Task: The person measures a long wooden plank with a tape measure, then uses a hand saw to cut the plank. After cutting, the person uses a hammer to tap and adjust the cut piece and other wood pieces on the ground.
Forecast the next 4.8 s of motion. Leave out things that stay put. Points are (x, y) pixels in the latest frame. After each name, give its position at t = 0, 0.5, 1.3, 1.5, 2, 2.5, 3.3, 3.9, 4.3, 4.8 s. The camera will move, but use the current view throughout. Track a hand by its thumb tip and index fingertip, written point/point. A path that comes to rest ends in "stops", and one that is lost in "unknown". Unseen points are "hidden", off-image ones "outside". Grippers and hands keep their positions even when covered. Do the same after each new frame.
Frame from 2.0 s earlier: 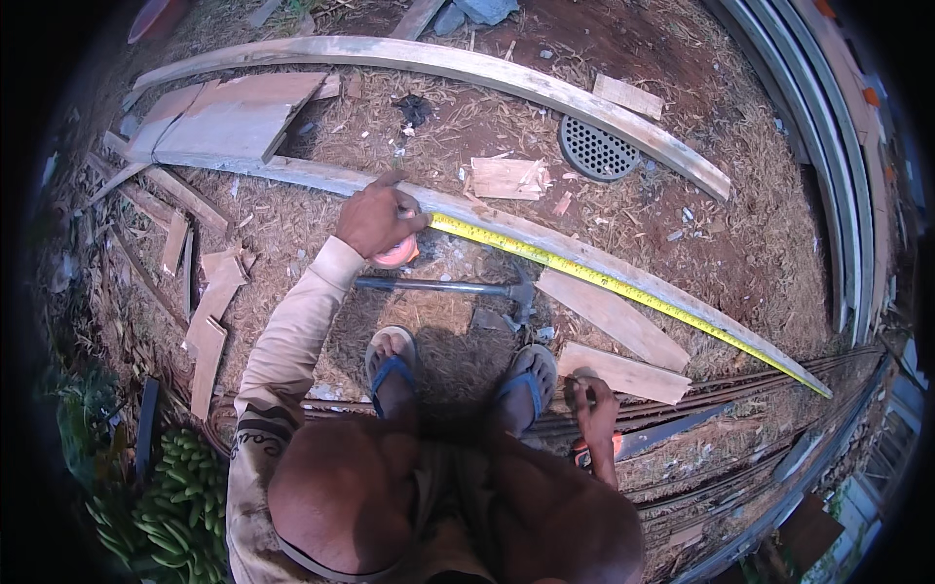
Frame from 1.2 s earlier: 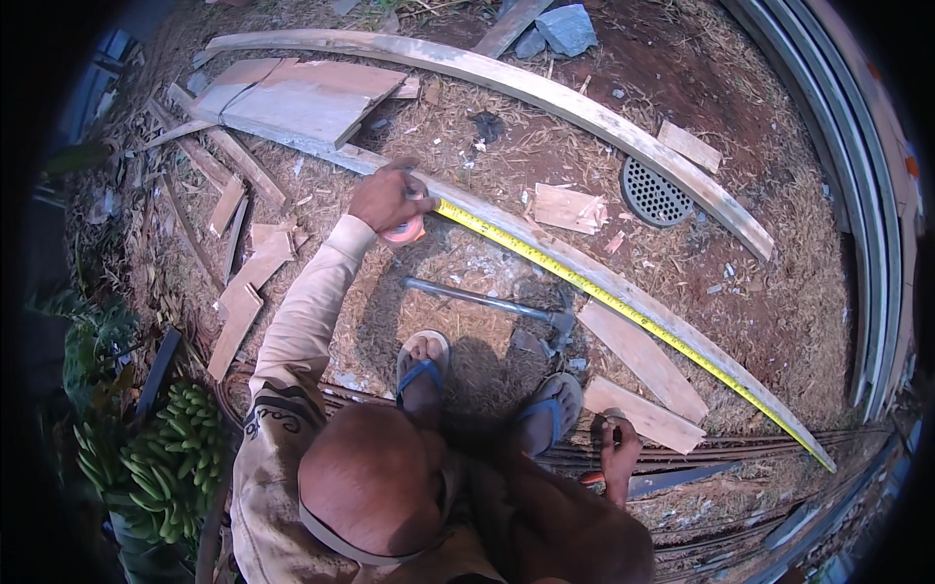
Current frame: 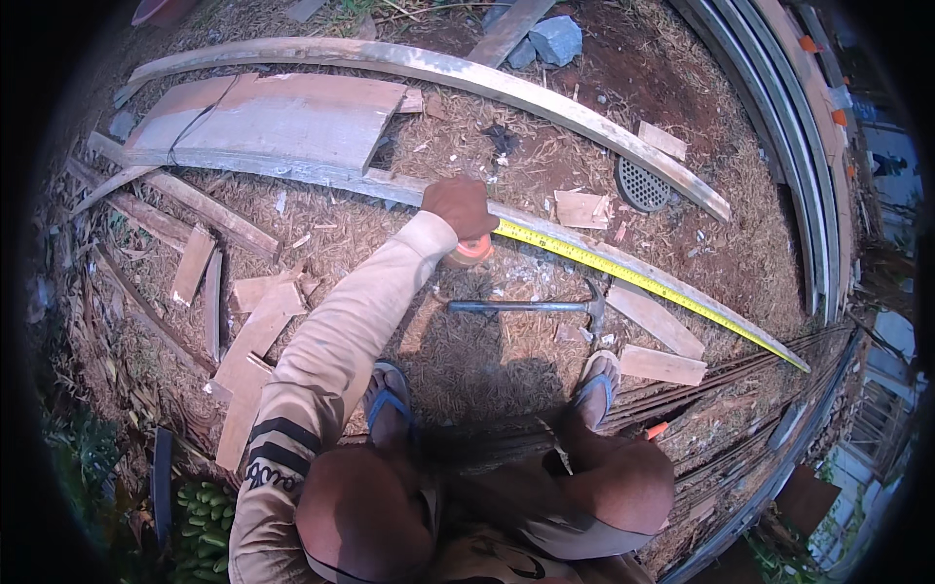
hand saw with orange handle: (660, 429) (763, 464) (506, 357) (503, 357) (501, 354) (519, 357) (518, 356) (501, 355) stops
right hand: (659, 434)/(657, 434) (737, 535)/(737, 525) (475, 428)/(503, 423) (466, 427)/(492, 419) (464, 419)/(492, 406) (478, 423)/(502, 415) (479, 422)/(501, 419) (466, 421)/(491, 411) stops

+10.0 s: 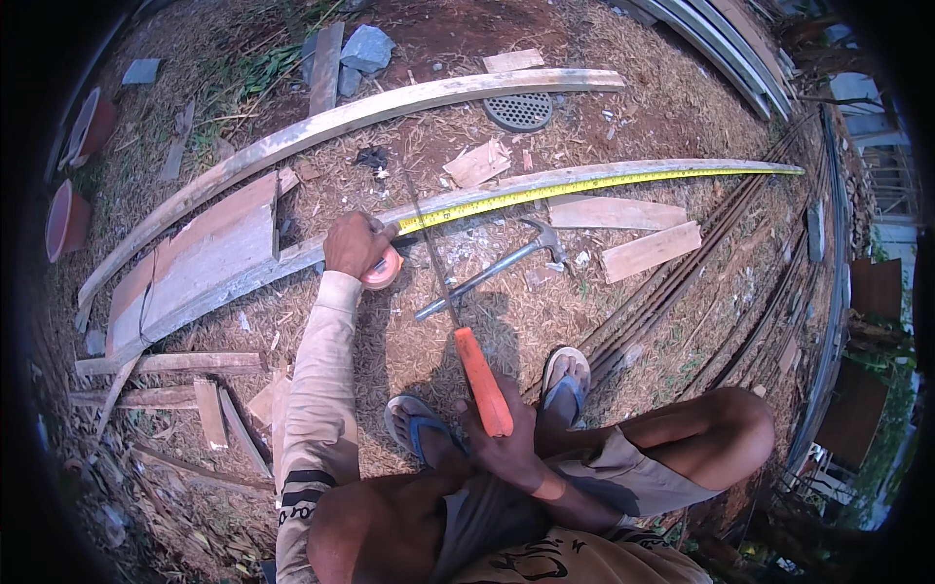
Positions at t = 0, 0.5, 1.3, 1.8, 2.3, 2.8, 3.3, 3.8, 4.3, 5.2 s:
orange tape measure with yellow tape: (383, 267) (382, 268) (397, 285) (455, 317) (474, 323) stops
hand saw with orange handle: (456, 321) (455, 321) (456, 317) (461, 319) (461, 322) (459, 321) (461, 321) (465, 325) (460, 332) (457, 291)
left hand: (395, 230)/(369, 233) (395, 230)/(371, 234) (410, 281)/(405, 263) (475, 317)/(479, 292) (504, 333)/(493, 294) (508, 348)/(498, 285) (489, 335)/(487, 305) (396, 217)/(387, 208) (413, 215)/(399, 215) (411, 204)/(397, 226)
right hand: (457, 405)/(477, 373) (455, 406)/(475, 373) (457, 406)/(473, 368) (469, 402)/(487, 370) (468, 403)/(487, 375) (460, 405)/(479, 374) (467, 403)/(484, 378) (472, 402)/(498, 354) (465, 410)/(487, 363) (473, 373)/(483, 338)

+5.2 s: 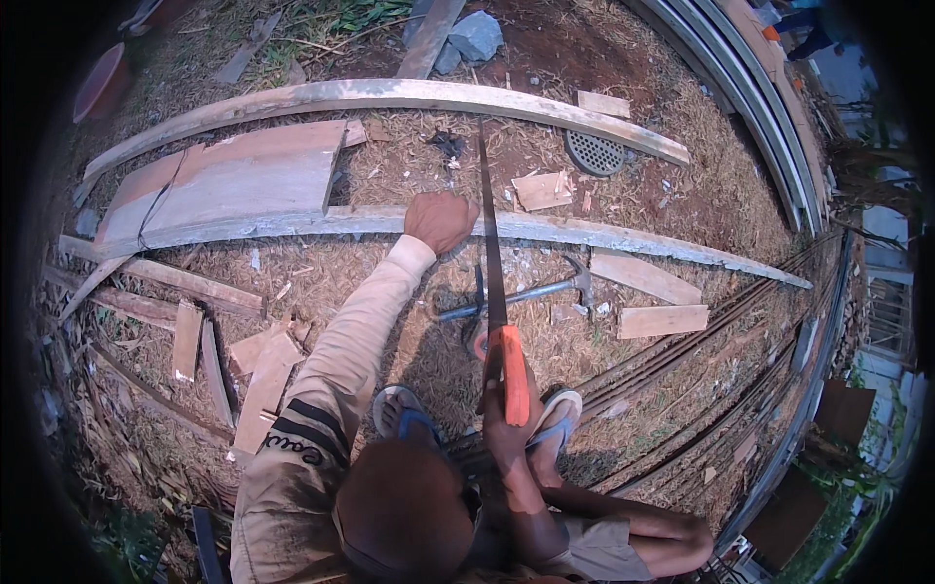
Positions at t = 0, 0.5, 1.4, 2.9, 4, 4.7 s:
hand saw with orange handle: (497, 307) (496, 255) (502, 244) (510, 358) (518, 316) (520, 408)
long grey plank with attached plywood panel: (324, 222) (323, 226) (324, 232) (335, 228) (343, 233) (346, 222)
white-stained length of plank: (650, 244) (660, 247) (665, 249) (665, 265) stops
left hand: (475, 205)/(450, 221) (477, 205)/(454, 219) (480, 213)/(459, 224) (494, 212)/(469, 224) stops
right hand: (489, 388)/(507, 358) (491, 352)/(498, 336) (494, 342)/(501, 330) (506, 429)/(517, 408) (510, 403)/(515, 389) (518, 471)/(532, 450)

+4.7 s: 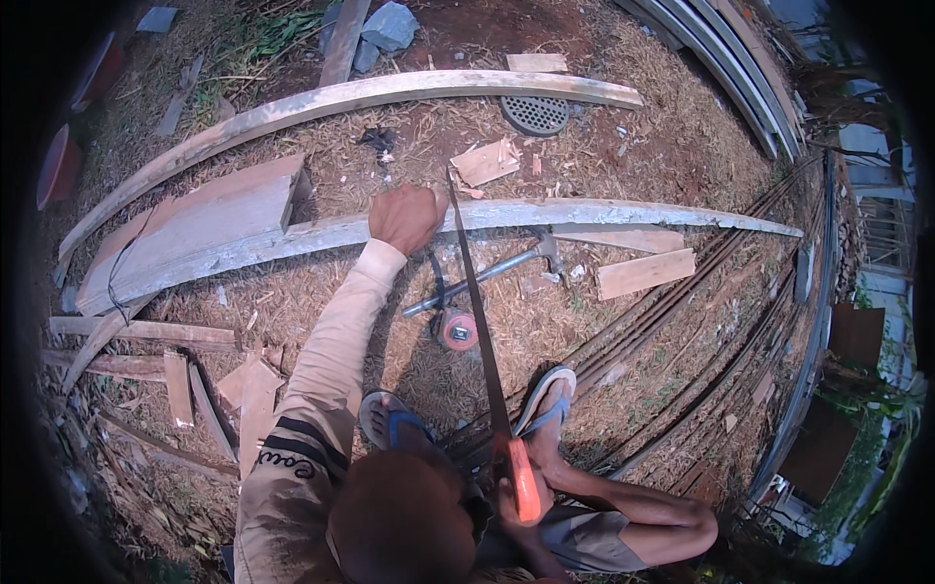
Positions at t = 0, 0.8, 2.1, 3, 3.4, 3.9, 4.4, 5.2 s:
hand saw with orange handle: (494, 394) (479, 329) (475, 327) (489, 397) (488, 388) (494, 396) (484, 337) (487, 381)
right hand: (504, 461)/(514, 437) (485, 405)/(494, 380) (482, 406)/(487, 374) (487, 445)/(498, 415) (499, 454)/(501, 427) (498, 455)/(508, 425) (488, 407)/(500, 378) (500, 448)/(501, 421)

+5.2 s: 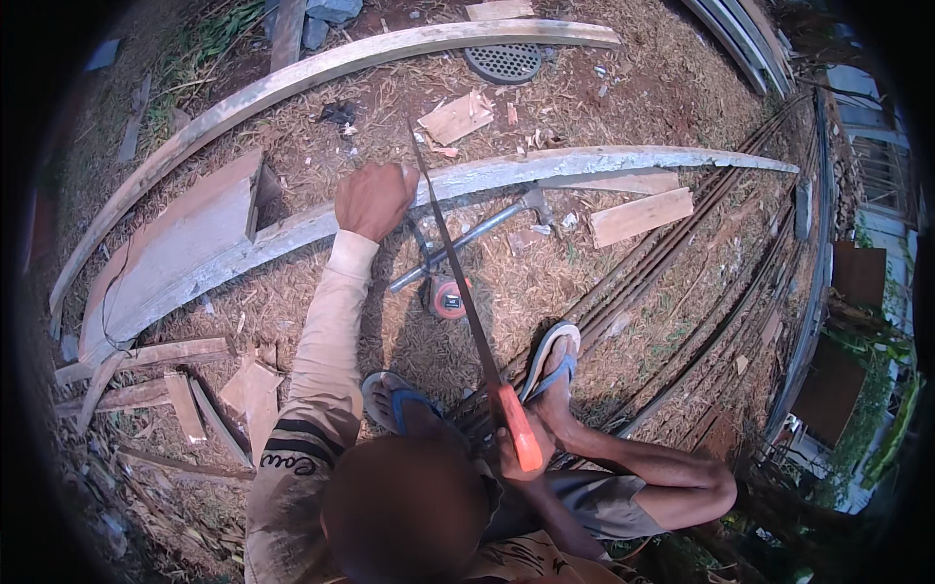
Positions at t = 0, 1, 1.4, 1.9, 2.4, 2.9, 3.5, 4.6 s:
hand saw with orange handle: (484, 350) (446, 230) (715, 283) (783, 435) (660, 346) stops
long grey plank with attached plywood panel: (253, 247) (253, 266) (260, 262) (280, 268) stops
long pale wooden beam: (285, 83) (285, 83) (285, 83) (285, 83) (285, 83) (270, 90) (254, 94) (506, 279)
left hand: (408, 171)/(386, 188) (411, 181)/(387, 202) (410, 187)/(389, 205) (413, 205)/(409, 196) (377, 247)/(375, 237) (377, 323)/(376, 316) (281, 347)/(280, 339) (323, 342)/(324, 325)
right hand: (507, 419)/(504, 391) (462, 321)/(469, 284) (684, 388)/(691, 381) (790, 415)/(807, 393) (617, 359)/(629, 356) (399, 63)/(396, 24) (466, 51)/(457, 20) (669, 243)/(670, 221)

